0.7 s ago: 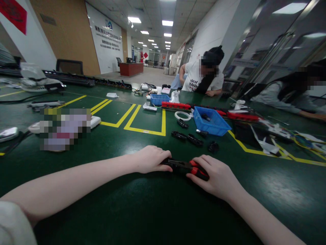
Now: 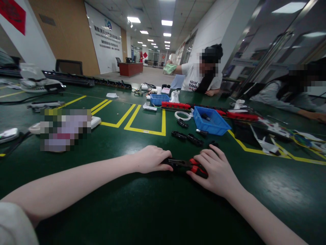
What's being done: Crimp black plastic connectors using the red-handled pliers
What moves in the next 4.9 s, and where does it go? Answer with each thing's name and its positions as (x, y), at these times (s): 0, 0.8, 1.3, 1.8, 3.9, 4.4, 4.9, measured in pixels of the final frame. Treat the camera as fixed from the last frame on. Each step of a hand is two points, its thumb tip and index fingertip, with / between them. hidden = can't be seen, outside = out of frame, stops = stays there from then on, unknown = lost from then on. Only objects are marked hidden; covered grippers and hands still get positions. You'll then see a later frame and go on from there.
right hand: (188, 170)/(193, 161) (189, 172)/(192, 162) (190, 172)/(193, 159) (190, 172)/(191, 160) (191, 167)/(196, 158) (190, 165)/(195, 156) (199, 173)/(199, 152)

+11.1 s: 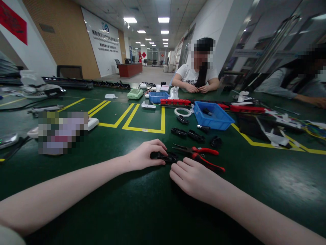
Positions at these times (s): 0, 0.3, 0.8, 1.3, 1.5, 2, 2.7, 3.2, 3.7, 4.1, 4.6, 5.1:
red-handled pliers: (194, 152) (194, 152) (194, 152) (194, 152) (194, 152) (194, 152) (194, 152) (194, 152) (194, 152) (192, 153) (195, 157) (192, 167)
left hand: (165, 162)/(168, 158) (165, 164)/(168, 160) (165, 164)/(168, 160) (165, 164)/(168, 160) (165, 167)/(168, 159) (166, 170)/(168, 163) (166, 169)/(170, 165) (166, 169)/(170, 165) (166, 169)/(169, 164) (166, 170)/(172, 162) (165, 168)/(170, 164) (165, 167)/(168, 164)
right hand: (175, 172)/(173, 174) (177, 168)/(175, 171) (173, 220)/(163, 206) (199, 211)/(190, 213) (207, 208)/(196, 198) (202, 196)/(196, 197) (170, 159)/(168, 161) (170, 159)/(168, 163) (175, 160)/(171, 155) (197, 163)/(199, 146) (198, 163)/(201, 154) (198, 173)/(197, 160)

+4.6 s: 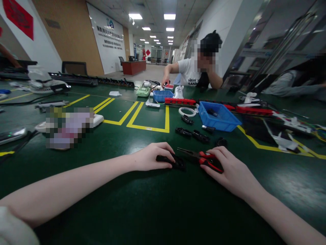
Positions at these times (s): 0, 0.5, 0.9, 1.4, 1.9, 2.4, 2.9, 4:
red-handled pliers: (201, 158) (198, 168) (199, 169) (200, 169) (200, 169) (201, 167) (200, 169) (199, 169)
right hand: (203, 164)/(206, 155) (203, 174)/(203, 161) (204, 176)/(203, 162) (204, 175)/(201, 161) (204, 175)/(202, 161) (205, 173)/(203, 159) (205, 175)/(202, 160) (203, 176)/(201, 162)

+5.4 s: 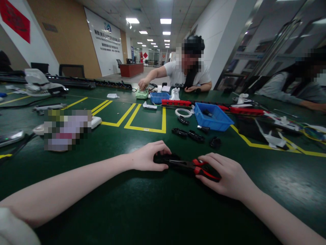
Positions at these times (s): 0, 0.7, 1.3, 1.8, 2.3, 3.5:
left hand: (168, 168)/(172, 156) (168, 179)/(176, 158) (169, 178)/(174, 158) (169, 177)/(175, 159) (165, 171)/(175, 163) (166, 164)/(174, 162)
right hand: (200, 174)/(198, 160) (199, 175)/(198, 160) (200, 174)/(198, 160) (199, 172)/(198, 156) (201, 170)/(201, 154) (199, 171)/(198, 158)

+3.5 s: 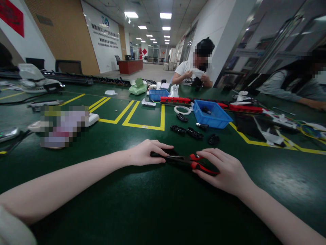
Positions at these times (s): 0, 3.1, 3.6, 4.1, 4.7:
right hand: (197, 168)/(197, 155) (195, 171)/(196, 155) (196, 168)/(198, 153) (197, 163)/(199, 147) (196, 166)/(197, 150)

